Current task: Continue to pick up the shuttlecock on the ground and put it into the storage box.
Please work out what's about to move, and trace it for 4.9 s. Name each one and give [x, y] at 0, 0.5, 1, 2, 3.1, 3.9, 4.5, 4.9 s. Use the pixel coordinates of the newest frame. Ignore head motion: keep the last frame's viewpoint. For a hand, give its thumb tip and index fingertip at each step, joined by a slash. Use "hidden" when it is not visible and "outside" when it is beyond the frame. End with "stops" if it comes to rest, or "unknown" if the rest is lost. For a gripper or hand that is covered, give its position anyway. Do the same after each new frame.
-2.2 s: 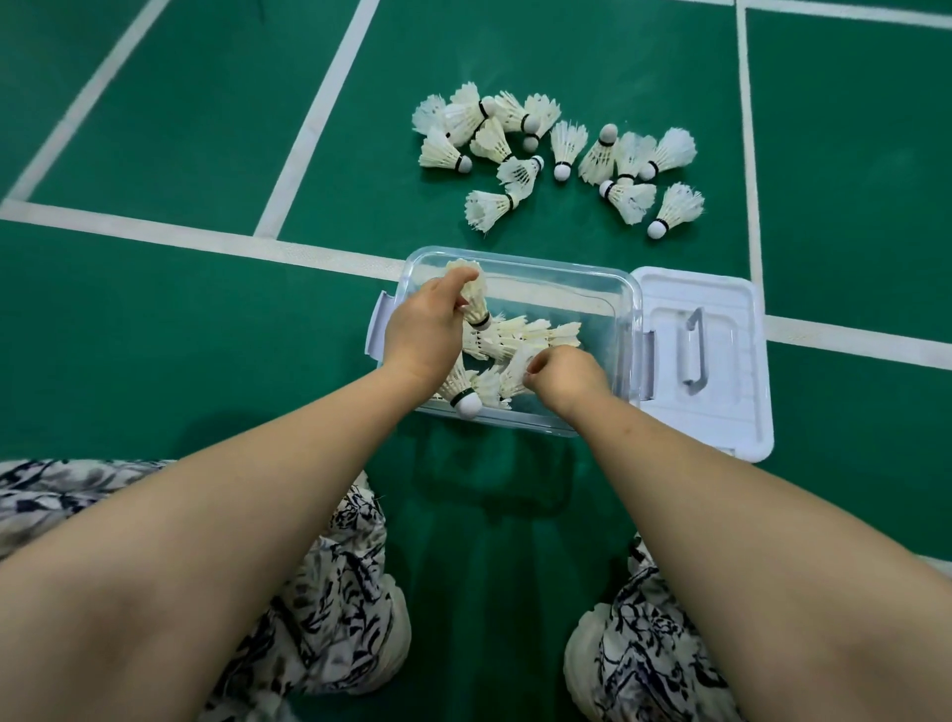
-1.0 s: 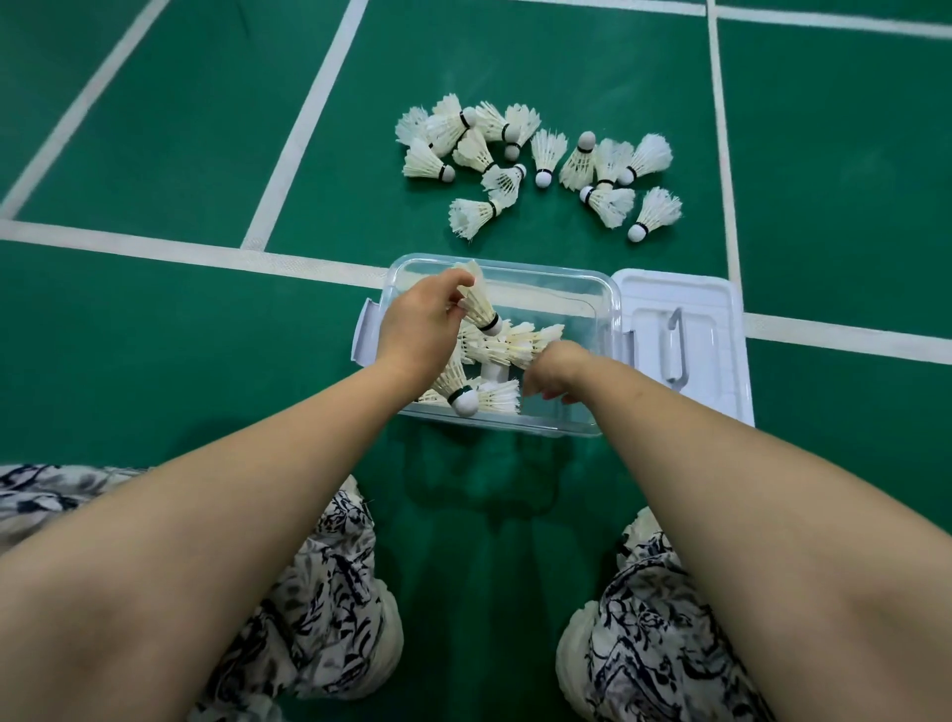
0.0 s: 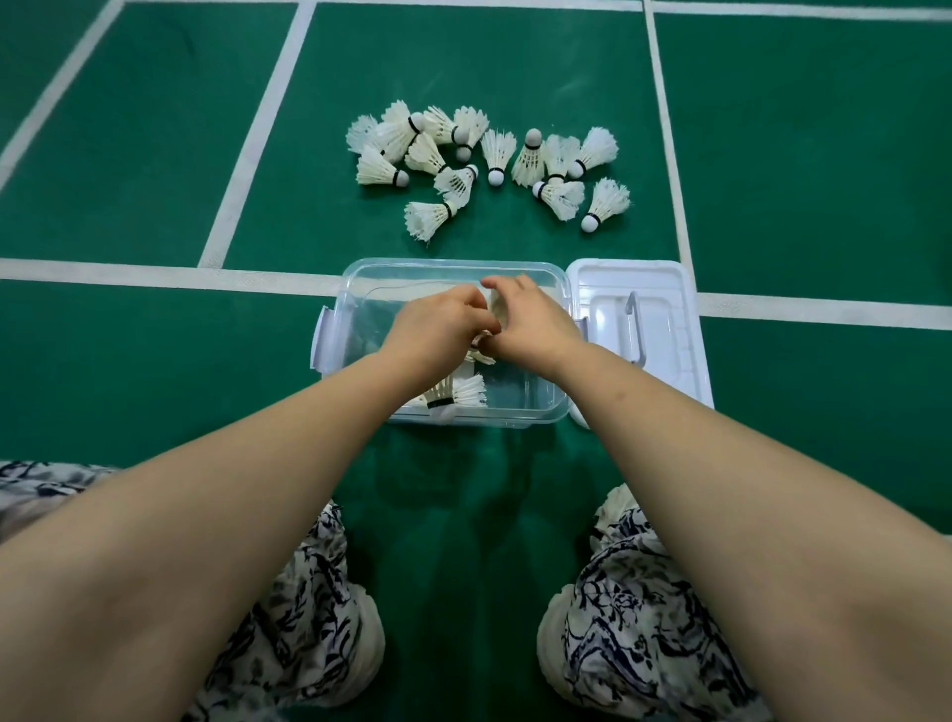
white feather shuttlecock: [488, 316] [487, 352] [479, 383] [490, 397] stops
white feather shuttlecock: [440, 393] [446, 377] [439, 370] [462, 375] [510, 295] [513, 310] [501, 344] [490, 378]
left hand: [476, 331]/[496, 324] [463, 301]/[467, 283] [448, 297]/[453, 282] [476, 313]/[502, 255] [511, 302]/[503, 289] [510, 396]/[516, 389] [478, 380]/[491, 376] [477, 379]/[484, 370]
right hand: [480, 334]/[482, 273] [492, 373]/[494, 333] [482, 375]/[503, 361] [458, 355]/[451, 314] [493, 307]/[520, 265] [504, 323]/[512, 262] [515, 340]/[505, 312] [490, 374]/[510, 344]

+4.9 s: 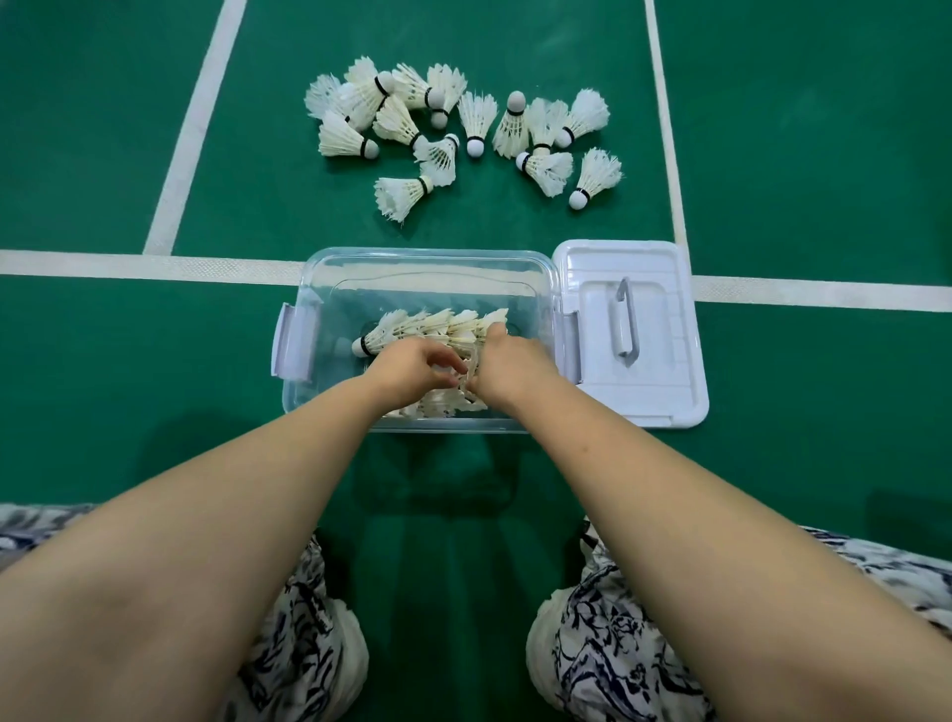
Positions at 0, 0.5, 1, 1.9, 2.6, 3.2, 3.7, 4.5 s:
white feather shuttlecock: [473, 375] [503, 404] stops
white feather shuttlecock: [476, 122] [476, 122] [476, 122] [476, 122] [476, 122] [460, 116] [471, 105] [443, 278]
white feather shuttlecock: [512, 125] [512, 125] [512, 125] [512, 125] [512, 125] [488, 119] [507, 77] [526, 236]
left hand: [458, 380]/[466, 369] [460, 378]/[470, 370] [457, 328]/[463, 344] [395, 138]/[385, 132] [505, 158]/[488, 134] [476, 153]/[463, 131] [493, 124]/[480, 91] [421, 262]/[420, 270]
right hand: [473, 375]/[494, 340] [446, 382]/[482, 342] [450, 318]/[475, 300] [513, 173]/[533, 135] [497, 159]/[520, 85] [483, 134]/[495, 110] [488, 97]/[513, 71] [522, 274]/[511, 202]

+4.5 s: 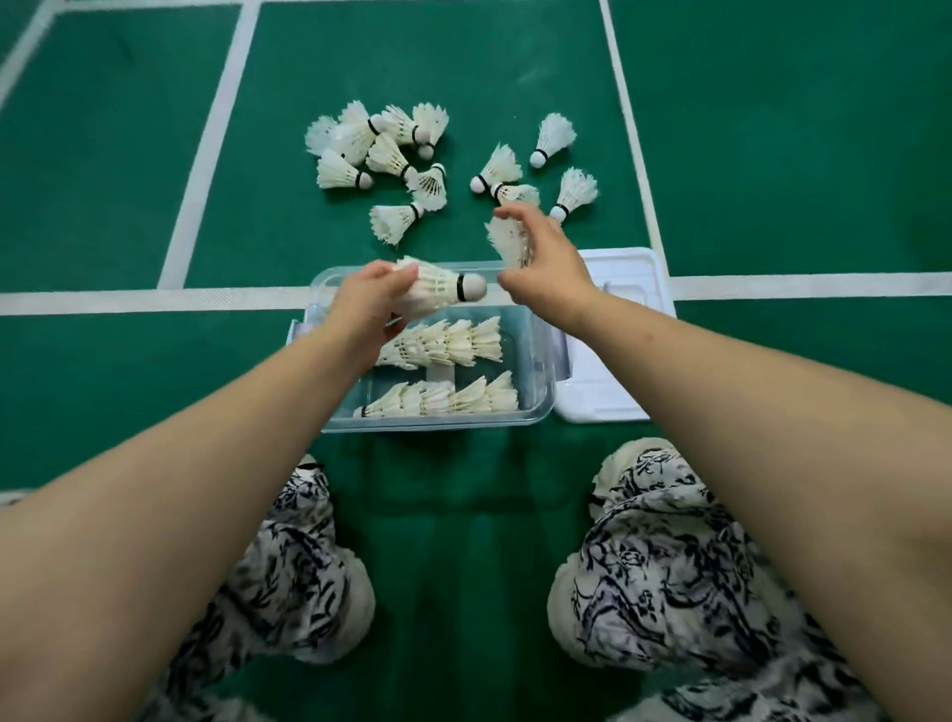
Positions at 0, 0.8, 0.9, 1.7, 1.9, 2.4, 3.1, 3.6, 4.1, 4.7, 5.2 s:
white feather shuttlecock: [437, 287] [487, 368] stops
white feather shuttlecock: [509, 243] [474, 261] [473, 262] [435, 323] [418, 332] [420, 352] [454, 364] stops
white feather shuttlecock: [497, 170] [497, 170] [497, 170] [497, 170] [497, 170] [497, 170] [497, 170] [497, 170] [497, 170] [497, 170] [526, 88]
white feather shuttlecock: [574, 193] [574, 193] [574, 193] [574, 193] [574, 193] [574, 193] [574, 193] [574, 193] [574, 193] [550, 209] [530, 223]
left hand: [416, 273]/[416, 278] [476, 358]/[462, 365] [479, 354]/[460, 365] [439, 329]/[435, 328] [412, 331]/[402, 336] [408, 351]/[405, 353] [459, 363]/[449, 358] [448, 255]/[445, 275] [475, 174]/[474, 187] [519, 185]/[487, 144] [504, 166]/[491, 149]
right hand: [508, 278]/[494, 215] [476, 276]/[466, 232] [475, 278]/[465, 229] [459, 339]/[401, 247] [454, 336]/[403, 241] [465, 318]/[455, 240] [483, 307]/[475, 245] [478, 280]/[487, 215] [538, 209]/[579, 162] [524, 202]/[554, 167] [522, 182]/[523, 189]

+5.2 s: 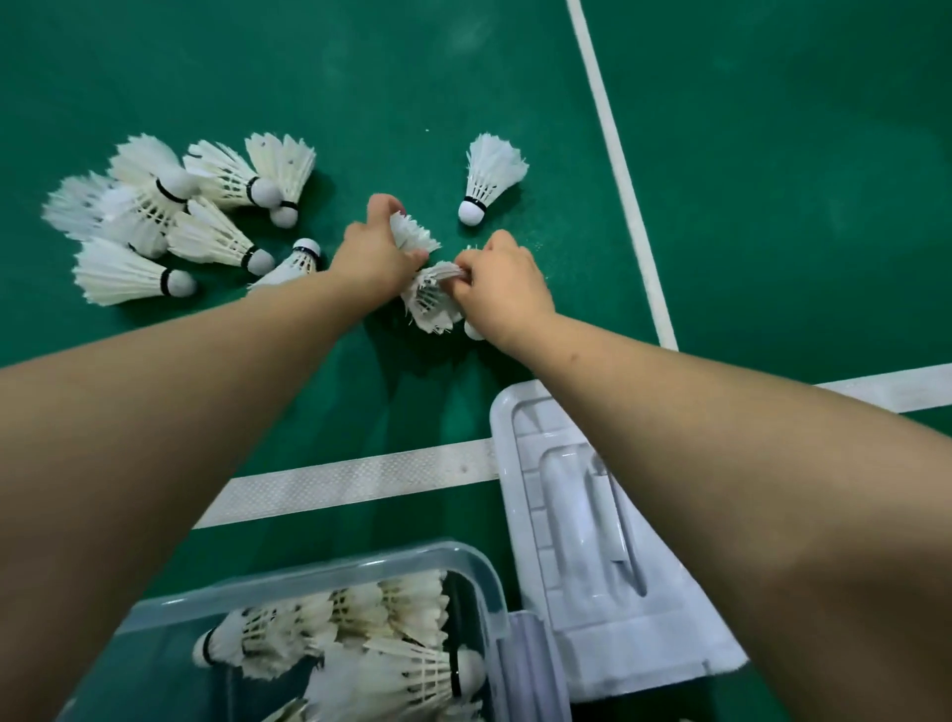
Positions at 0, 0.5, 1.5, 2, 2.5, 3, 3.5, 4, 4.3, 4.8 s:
white feather shuttlecock: [411, 238] [375, 255] outside [265, 681] [338, 663] hidden hidden hidden hidden hidden
white feather shuttlecock: [433, 295] [417, 344] outside outside outside outside outside outside outside outside
white feather shuttlecock: [473, 316] [463, 292] outside outside outside outside outside outside outside outside
left hand: [419, 245]/[394, 211] [386, 278]/[344, 224] outside outside/[219, 704] [321, 684]/[324, 700] outside outside outside outside outside
right hand: [452, 269]/[456, 271] [412, 295]/[430, 290] outside outside/[380, 697] [359, 715]/[376, 674] outside/[375, 710] outside outside/[376, 717] outside/[373, 700] outside/[368, 708]

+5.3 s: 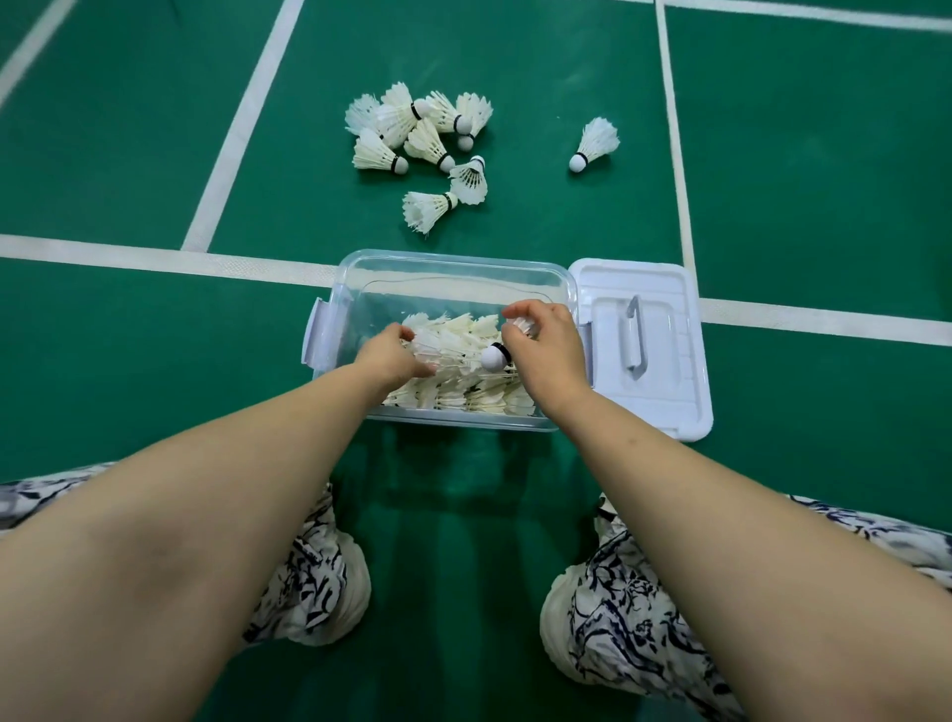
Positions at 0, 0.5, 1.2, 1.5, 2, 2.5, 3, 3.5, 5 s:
white feather shuttlecock: [507, 347] [458, 318] [368, 324] [400, 330] [405, 347] [398, 345] stops
cream feather shuttlecock: [427, 144] [427, 144] [427, 144] [427, 144] [427, 144] [427, 144] [427, 144] [427, 144] [406, 133]
white feather shuttlecock: [469, 180] [469, 180] [469, 180] [469, 180] [469, 180] [469, 180] [469, 180] [469, 180] [424, 164]
white feather shuttlecock: [427, 210] [427, 210] [427, 210] [427, 210] [427, 210] [427, 210] [427, 210] [427, 210] [417, 189]
left hand: [437, 373]/[409, 338] [448, 353]/[451, 289] [354, 311]/[351, 305] [385, 315]/[385, 318] [410, 338]/[405, 337] [395, 336]/[385, 347] [332, 250]/[327, 252] [363, 173]/[367, 164] [393, 176]/[400, 172]
right hand: [507, 326]/[499, 312] [439, 351]/[452, 250] [467, 343]/[489, 285] [492, 342]/[504, 301] [481, 341]/[489, 303] [497, 348]/[506, 309] [508, 294]/[513, 246] [460, 210]/[491, 153] [439, 145]/[421, 128]

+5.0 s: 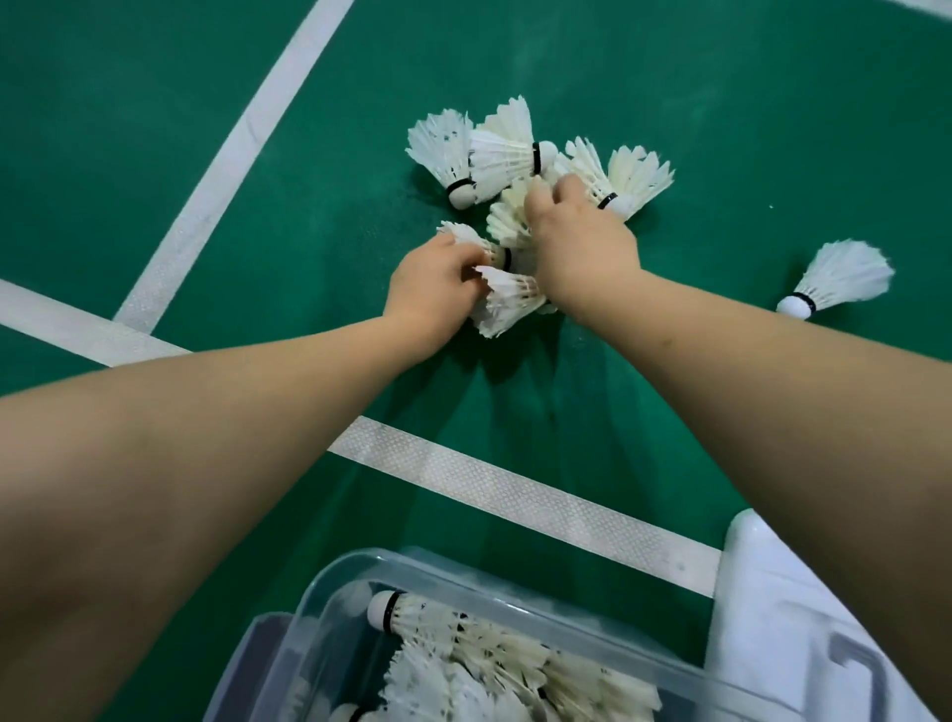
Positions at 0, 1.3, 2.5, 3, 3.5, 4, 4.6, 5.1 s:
white feather shuttlecock: [473, 246] hidden outside outside outside outside outside hidden
cream feather shuttlecock: [515, 219] hidden outside outside outside outside outside hidden
white feather shuttlecock: [530, 268] hidden [456, 646] hidden hidden hidden hidden hidden
white feather shuttlecock: [507, 299] outside [371, 721] outside outside outside outside outside
left hand: [472, 275]/[486, 264] outside outside/[316, 704] outside outside outside/[329, 710] outside outside

